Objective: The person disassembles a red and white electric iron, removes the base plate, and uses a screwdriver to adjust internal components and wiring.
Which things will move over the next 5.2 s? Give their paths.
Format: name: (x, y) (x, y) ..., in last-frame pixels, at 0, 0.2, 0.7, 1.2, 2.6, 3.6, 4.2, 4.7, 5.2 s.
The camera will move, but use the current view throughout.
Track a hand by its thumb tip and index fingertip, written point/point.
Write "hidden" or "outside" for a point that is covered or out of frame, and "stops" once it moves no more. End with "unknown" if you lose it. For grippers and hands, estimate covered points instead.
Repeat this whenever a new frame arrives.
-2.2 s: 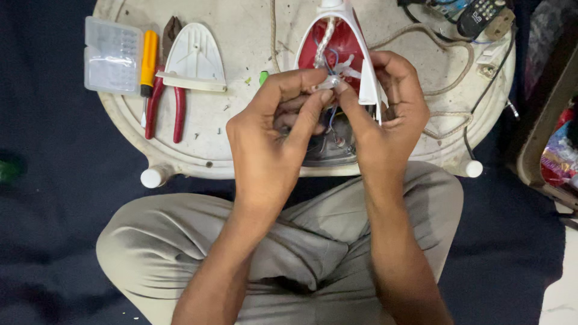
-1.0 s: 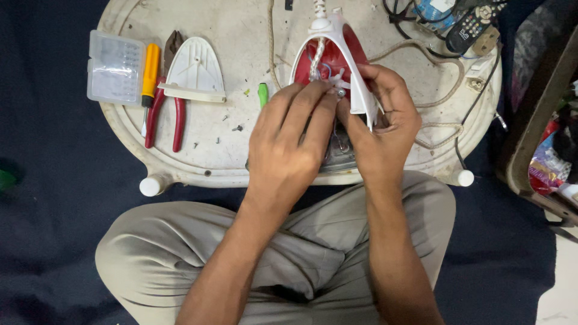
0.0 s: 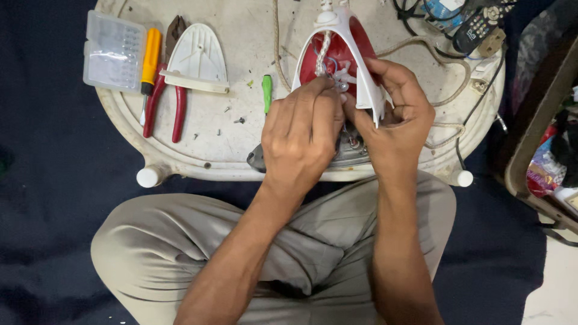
left hand: (336, 98)/(331, 92) (338, 97)/(330, 95) (333, 111)/(337, 96) (332, 104)/(339, 84) (330, 107)/(336, 80) (337, 84)/(337, 74) (333, 99)/(341, 77) (346, 85)/(342, 77) (350, 84)/(344, 75)
right hand: (343, 99)/(369, 62) (344, 98)/(370, 65) (349, 98)/(374, 71) (346, 98)/(372, 70) (358, 88)/(371, 62) (365, 77)/(371, 57) (363, 77)/(374, 58) (363, 78)/(375, 55) (362, 83)/(377, 59)

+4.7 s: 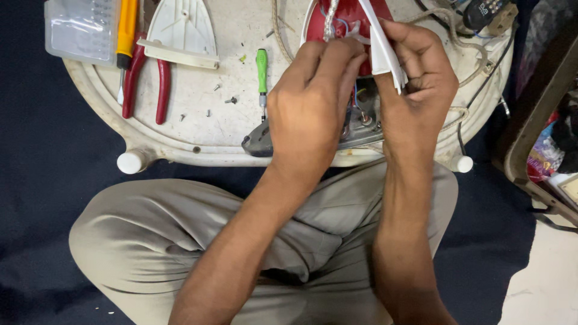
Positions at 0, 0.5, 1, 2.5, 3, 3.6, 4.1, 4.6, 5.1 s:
red and white iron housing: (349, 25) (352, 25) (355, 26) (357, 24) (359, 28) (361, 31) (366, 30) (371, 32) (373, 32)
small white plastic cord clamp: hidden hidden hidden (359, 55) (361, 55) (365, 55) (369, 55) (373, 59) (376, 59)
left hand: (356, 61)/(353, 50) (361, 59)/(355, 49) (362, 67)/(363, 49) (349, 60)/(338, 22) (349, 58)/(325, 41) (352, 65)/(348, 51) (360, 65)/(353, 45) (357, 67)/(350, 53) (364, 63)/(356, 50)
right hand: (372, 53)/(388, 27) (370, 60)/(390, 31) (371, 62)/(391, 33) (372, 59)/(392, 37) (368, 61)/(396, 38) (373, 60)/(401, 41) (377, 59)/(406, 41) (382, 64)/(411, 47) (384, 63)/(412, 46)

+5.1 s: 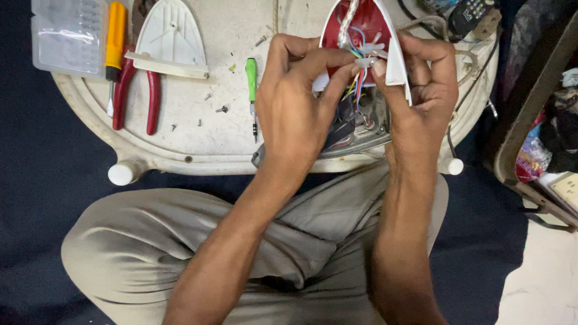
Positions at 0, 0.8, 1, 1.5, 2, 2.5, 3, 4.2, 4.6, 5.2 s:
red and white iron housing: (361, 36) (369, 35) (377, 34) (372, 40) (367, 30) (354, 34) (348, 38) stops
green precision screwdriver: (252, 92) (252, 92) (252, 92) (254, 69) (292, 97) (342, 112) (335, 115) (312, 97) (338, 93) (358, 105)
small white plastic cord clamp: (365, 62) (372, 58) (379, 59) (373, 66) (368, 60) (347, 66) (344, 69) (343, 69) (345, 66) hidden
left hand: (353, 67)/(345, 54) (349, 71)/(355, 47) (346, 72)/(347, 55) (259, 78)/(242, 68) (297, 105)/(255, 70) (350, 123)/(327, 87) (348, 123)/(324, 93) (309, 124)/(290, 104) (329, 121)/(331, 68) (370, 119)/(369, 61)
right hand: (374, 66)/(401, 48) (364, 61)/(409, 35) (370, 62)/(413, 31) (365, 65)/(406, 37) (361, 70)/(402, 36) (347, 81)/(387, 39) (343, 82)/(383, 44) (341, 80)/(385, 44) stops

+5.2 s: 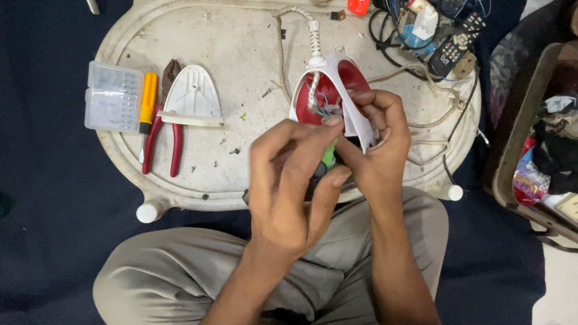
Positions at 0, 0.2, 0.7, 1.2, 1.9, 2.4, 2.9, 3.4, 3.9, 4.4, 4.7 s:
green precision screwdriver: (329, 153) (331, 144) (335, 146) (327, 149) (332, 142) (335, 147) (322, 141) (254, 128) (283, 138) (307, 147) (311, 153)
left hand: (342, 163)/(329, 125) (341, 164)/(315, 137) (351, 174)/(331, 158) (342, 174)/(309, 157) (344, 163)/(313, 148) (356, 172)/(320, 147) (324, 161)/(302, 137) (217, 138)/(207, 115) (309, 142)/(290, 115) (323, 135)/(315, 113) (324, 134)/(316, 115)

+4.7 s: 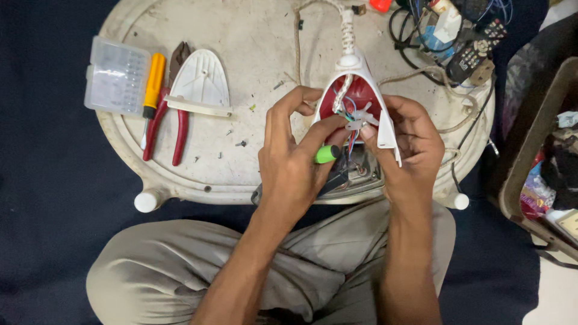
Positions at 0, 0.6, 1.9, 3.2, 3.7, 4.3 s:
green precision screwdriver: (324, 154) (331, 156) (317, 153) (298, 115) stops
small metal screw: (220, 155) (220, 155) (220, 155) hidden (329, 139) (334, 126)
left hand: (344, 138)/(340, 117) (343, 126)/(337, 113) (349, 135)/(341, 124) (217, 147)/(213, 145) (322, 139)/(325, 121) (330, 132)/(321, 121)
right hand: (362, 129)/(382, 99) (362, 128)/(382, 99) (370, 129)/(390, 100) (360, 128)/(380, 99) (358, 130)/(382, 100) (348, 136)/(374, 101)

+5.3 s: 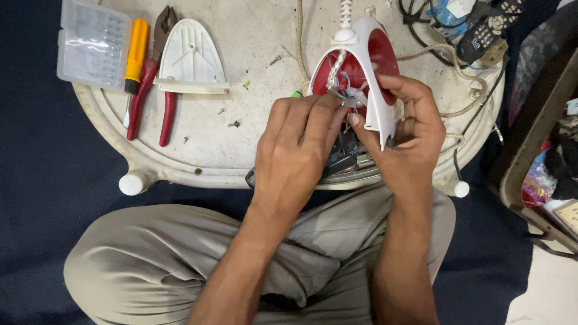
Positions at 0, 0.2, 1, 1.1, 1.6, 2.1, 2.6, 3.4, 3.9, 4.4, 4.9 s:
green precision screwdriver: (297, 95) (297, 95) (297, 95) (297, 95) (297, 95) (297, 95) (297, 95) (291, 110) (221, 82) (304, 157) (299, 148)
left hand: (338, 117)/(336, 98) (338, 117)/(336, 96) (339, 117)/(336, 95) (341, 116)/(333, 93) (339, 113)/(334, 94) (339, 113)/(332, 92) (250, 133)/(246, 110) (284, 125)/(276, 114) (246, 96)/(228, 77) (318, 146)/(293, 133) (315, 136)/(288, 130)

